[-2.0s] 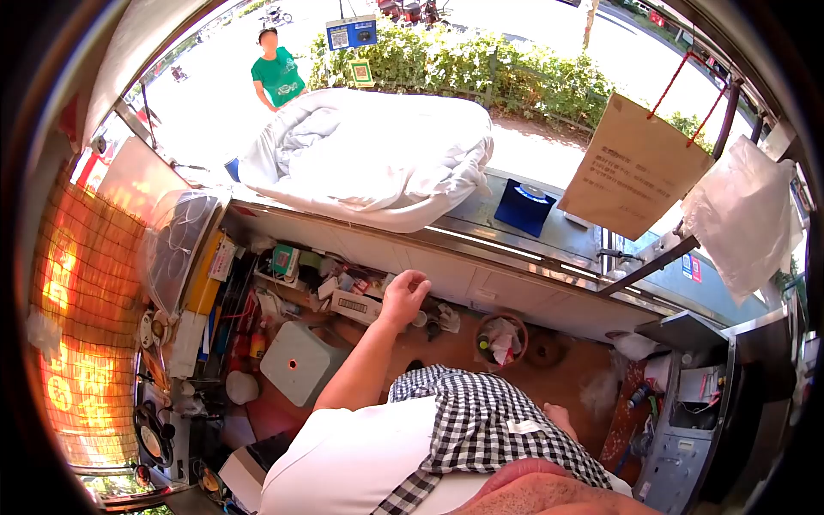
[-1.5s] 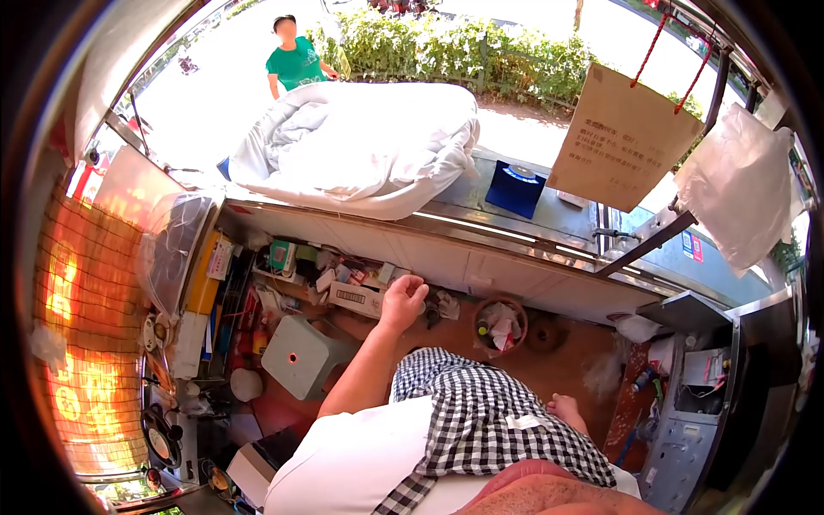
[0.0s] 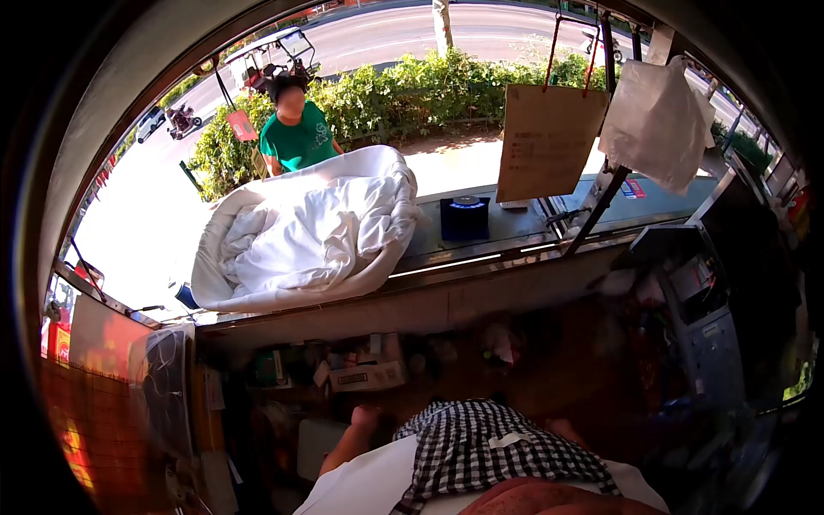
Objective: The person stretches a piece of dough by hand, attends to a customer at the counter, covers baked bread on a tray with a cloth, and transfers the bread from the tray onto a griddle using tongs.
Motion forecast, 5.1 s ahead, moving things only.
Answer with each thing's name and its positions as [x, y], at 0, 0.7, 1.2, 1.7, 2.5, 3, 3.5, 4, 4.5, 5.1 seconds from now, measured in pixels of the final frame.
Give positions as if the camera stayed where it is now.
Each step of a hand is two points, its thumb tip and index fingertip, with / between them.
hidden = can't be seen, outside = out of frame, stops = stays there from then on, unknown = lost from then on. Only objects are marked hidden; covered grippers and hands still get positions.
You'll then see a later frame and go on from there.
left hand: [381, 412]/[376, 412] [405, 416]/[401, 420] [407, 416]/[404, 421] [407, 412]/[405, 417] [409, 415]/[406, 419] [410, 413]/[407, 418] [410, 413]/[406, 417] [411, 414]/[407, 418] [407, 414]/[403, 417] [406, 426]/[402, 429]
right hand: [541, 425]/[541, 427] [564, 400]/[564, 403] [565, 391]/[564, 395] [560, 396]/[559, 399] stops

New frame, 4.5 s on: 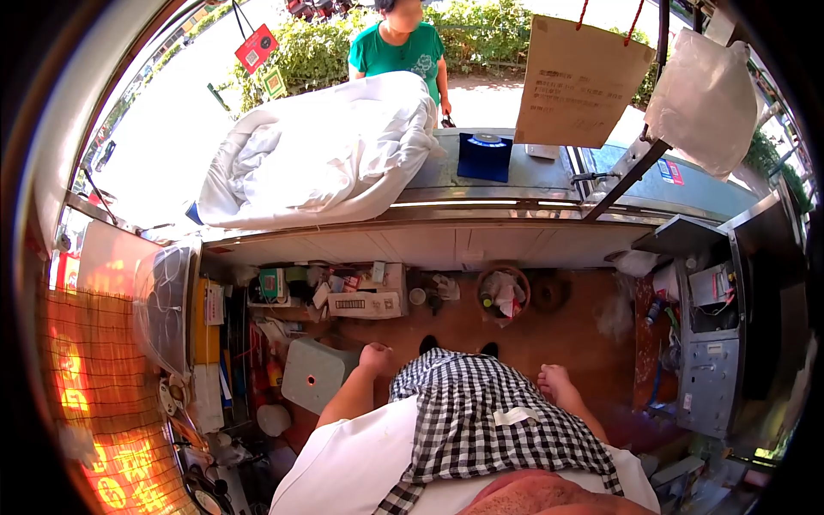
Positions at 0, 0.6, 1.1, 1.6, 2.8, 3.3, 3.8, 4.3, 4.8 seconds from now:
large white quilted cover: [322, 152] [322, 152] [322, 152] [322, 152] [322, 152] [322, 152] [328, 148] [292, 161] [295, 158]
left hand: [391, 350]/[386, 352] [388, 362]/[384, 364] [389, 357]/[385, 360] [388, 354]/[384, 356] [383, 297]/[379, 298] [368, 176]/[349, 159] [319, 148]/[324, 143] [234, 174]/[240, 167] [240, 179]/[246, 173]
right hand: [542, 366]/[541, 370] [543, 364]/[542, 367] [543, 365]/[542, 368] [543, 363]/[542, 367] [541, 365]/[539, 368] [547, 360]/[546, 363] [498, 368]/[498, 371] [493, 358]/[492, 361] [491, 348]/[490, 351]

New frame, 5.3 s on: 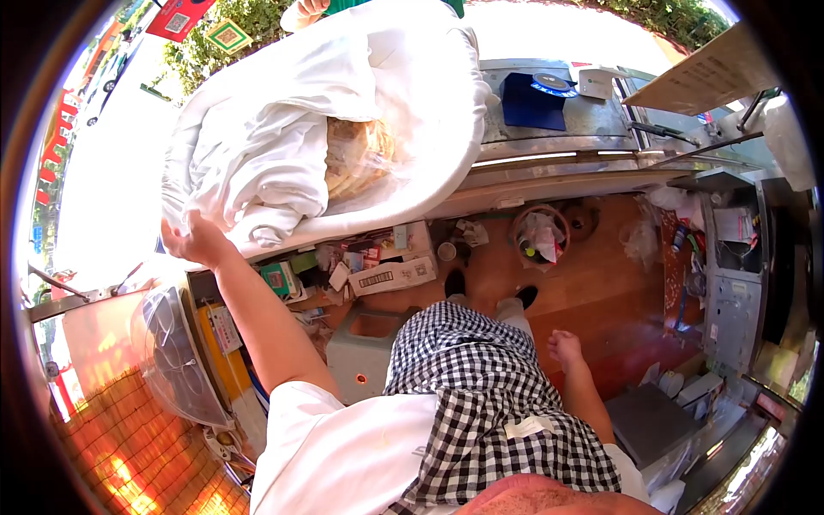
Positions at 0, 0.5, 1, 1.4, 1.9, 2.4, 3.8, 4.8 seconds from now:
large white quilted cover: [270, 144] [268, 139] [268, 132] [267, 134] [271, 132] [275, 135] [297, 144] [316, 136]
left hand: [188, 213]/[168, 211] [293, 116]/[280, 105] [269, 121]/[247, 124] [269, 123]/[250, 125] [283, 110]/[265, 106] [295, 111]/[274, 105] [296, 143]/[289, 144] [414, 173]/[422, 148]
right hand: [554, 330]/[552, 333] [555, 325]/[554, 328] [558, 332]/[557, 335] [558, 324]/[556, 327] [557, 331]/[556, 333] [558, 324]/[558, 327] [562, 323]/[560, 324] [587, 354]/[586, 357]

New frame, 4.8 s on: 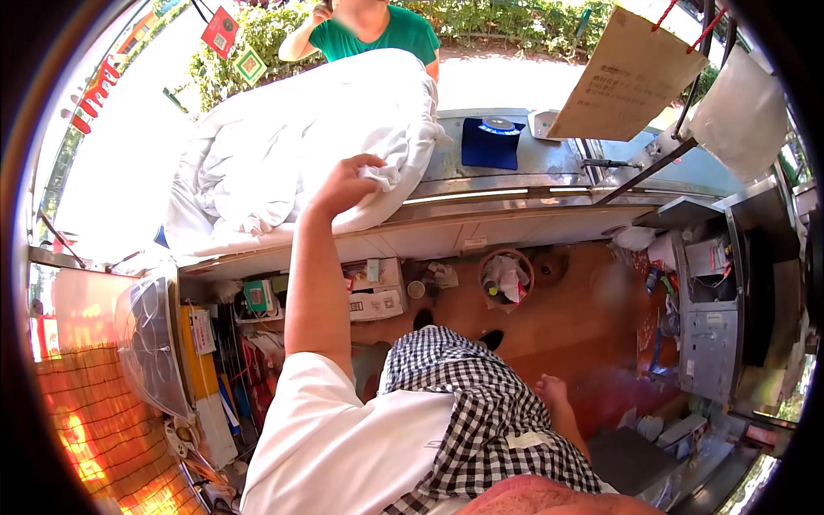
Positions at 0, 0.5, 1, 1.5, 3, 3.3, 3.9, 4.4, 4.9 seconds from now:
large white quilted cover: [306, 148] [293, 150] [292, 156] [282, 158] [300, 151] [294, 154] stops
left hand: [371, 182]/[380, 166] [316, 153]/[313, 156] [264, 199]/[259, 207] [329, 179]/[332, 172] [349, 130]/[328, 112] [330, 165]/[329, 163] [398, 213]/[375, 187] [406, 333]/[388, 314] [398, 407]/[394, 404]
right hand: [543, 375]/[542, 378] [529, 379]/[527, 383] [511, 377]/[509, 380] [508, 376]/[505, 380] [509, 385]/[507, 385] [511, 389]/[512, 391] [544, 367]/[541, 372] [572, 361]/[570, 363] [539, 399]/[542, 402]

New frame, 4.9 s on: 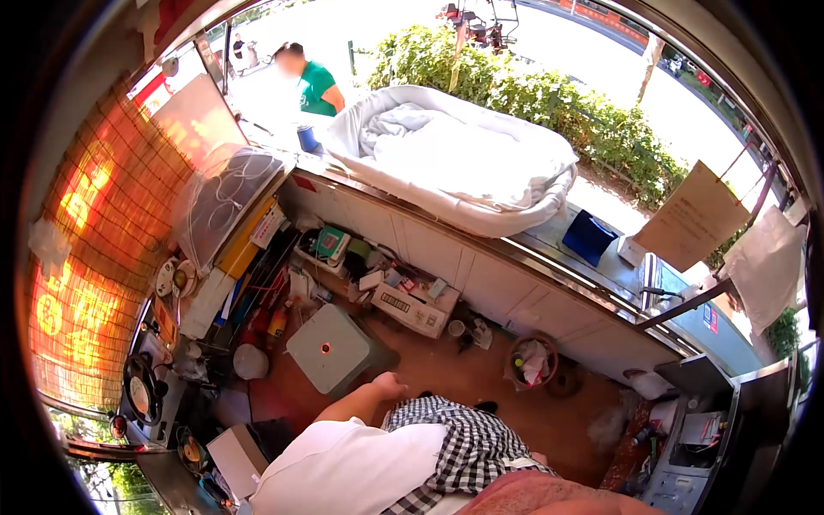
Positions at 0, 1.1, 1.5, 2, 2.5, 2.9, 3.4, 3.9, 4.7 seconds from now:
left hand: [406, 389]/[400, 387] [395, 394]/[390, 393] [403, 393]/[398, 393] [402, 401]/[397, 401] [407, 395]/[402, 394] [407, 391]/[402, 391] [416, 391]/[411, 390] [424, 386]/[419, 383] [445, 380]/[444, 376]
right hand: [524, 451]/[524, 456] [542, 432]/[540, 435] [552, 426]/[550, 428] [548, 430]/[545, 434] [546, 433]/[542, 437] [544, 434]/[540, 437] [548, 433]/[544, 437] [553, 452]/[548, 457] [487, 508]/[483, 510]

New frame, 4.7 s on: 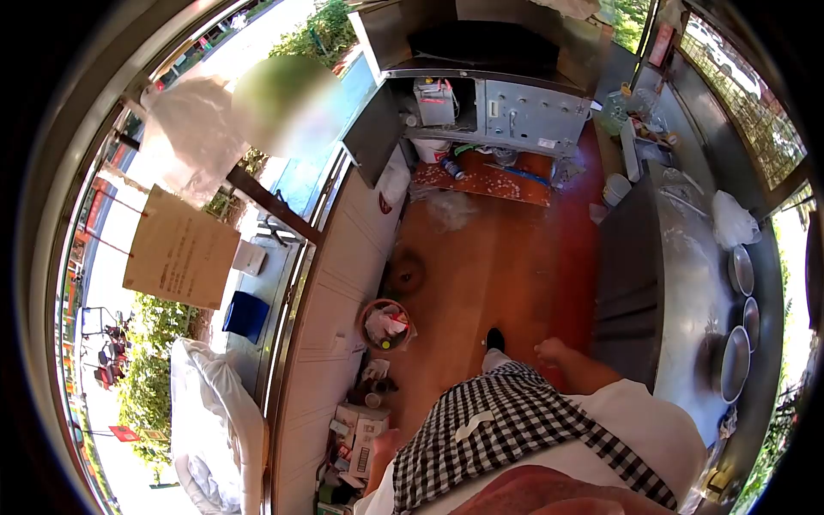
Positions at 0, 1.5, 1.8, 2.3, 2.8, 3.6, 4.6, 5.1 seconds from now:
thin white gauze cloth: [569, 8] [569, 8] [569, 8] [569, 8] [569, 8] [569, 8] outside outside
left hand: [399, 440]/[396, 441] [397, 283]/[397, 288] [409, 283]/[408, 286] [434, 240]/[433, 247] [439, 245]/[434, 246] [429, 165]/[426, 170] [472, 156]/[468, 162] [492, 125]/[484, 130]
right hand: [534, 356]/[539, 357] [544, 311]/[543, 314] [560, 303]/[558, 308] [571, 240]/[570, 244] [583, 153]/[579, 158] outside outside outside

